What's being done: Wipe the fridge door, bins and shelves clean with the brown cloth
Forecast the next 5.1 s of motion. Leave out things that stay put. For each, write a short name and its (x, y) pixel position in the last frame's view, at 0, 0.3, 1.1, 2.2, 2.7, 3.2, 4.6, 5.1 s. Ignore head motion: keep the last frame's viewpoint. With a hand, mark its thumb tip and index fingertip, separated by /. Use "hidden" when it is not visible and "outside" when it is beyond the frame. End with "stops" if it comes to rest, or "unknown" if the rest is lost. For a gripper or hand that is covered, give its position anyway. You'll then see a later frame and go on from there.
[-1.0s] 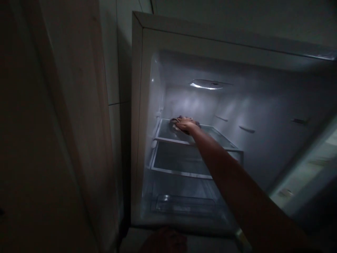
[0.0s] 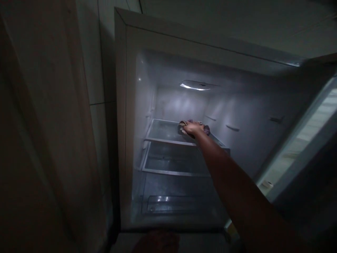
brown patterned cloth: (193, 129) (165, 129) (180, 127) (189, 140) (187, 238) stops
clear plastic fridge drawer: (175, 204) (175, 204) (175, 204) (175, 204) (175, 204) (175, 204) (195, 202) (225, 223)
left hand: outside/(181, 247) outside/(180, 247) outside/(181, 248) outside/(181, 248) outside/(179, 252) (181, 195)/(180, 195) (210, 199)/(198, 183) (248, 210)/(218, 170)
right hand: (181, 126)/(183, 125) (157, 129)/(156, 125) (171, 127)/(171, 124) (179, 143)/(177, 135) outside/(179, 231) (175, 244)/(178, 226) stops

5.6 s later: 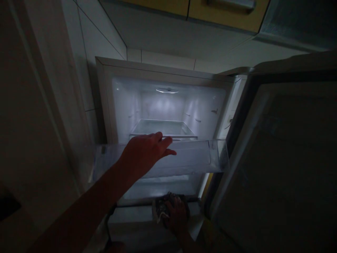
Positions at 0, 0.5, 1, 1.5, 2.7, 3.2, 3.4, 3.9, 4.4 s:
brown patterned cloth: (170, 209) (171, 210) (170, 210) (171, 212) hidden (139, 192) (124, 194) (109, 145) (109, 162)
clear plastic fridge drawer: (162, 159) (161, 171) (161, 162) (162, 160) stops
left hand: (171, 152)/(164, 143) (170, 164)/(169, 155) (165, 160)/(167, 156) (161, 185)/(169, 181) (134, 215)/(149, 197) unknown

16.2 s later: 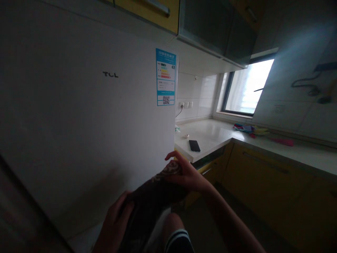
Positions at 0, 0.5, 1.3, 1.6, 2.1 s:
brown patterned cloth: (151, 202) (153, 212) (135, 221) (131, 220) (130, 223)
left hand: (130, 200)/(130, 195) (139, 201)/(136, 191) (123, 217)/(123, 211) (127, 213)/(119, 206) (123, 227)/(118, 217)
right hand: (166, 180)/(165, 162) (168, 169)/(151, 188) (146, 223)/(144, 203) (149, 216)/(151, 189) (148, 208)/(154, 204)

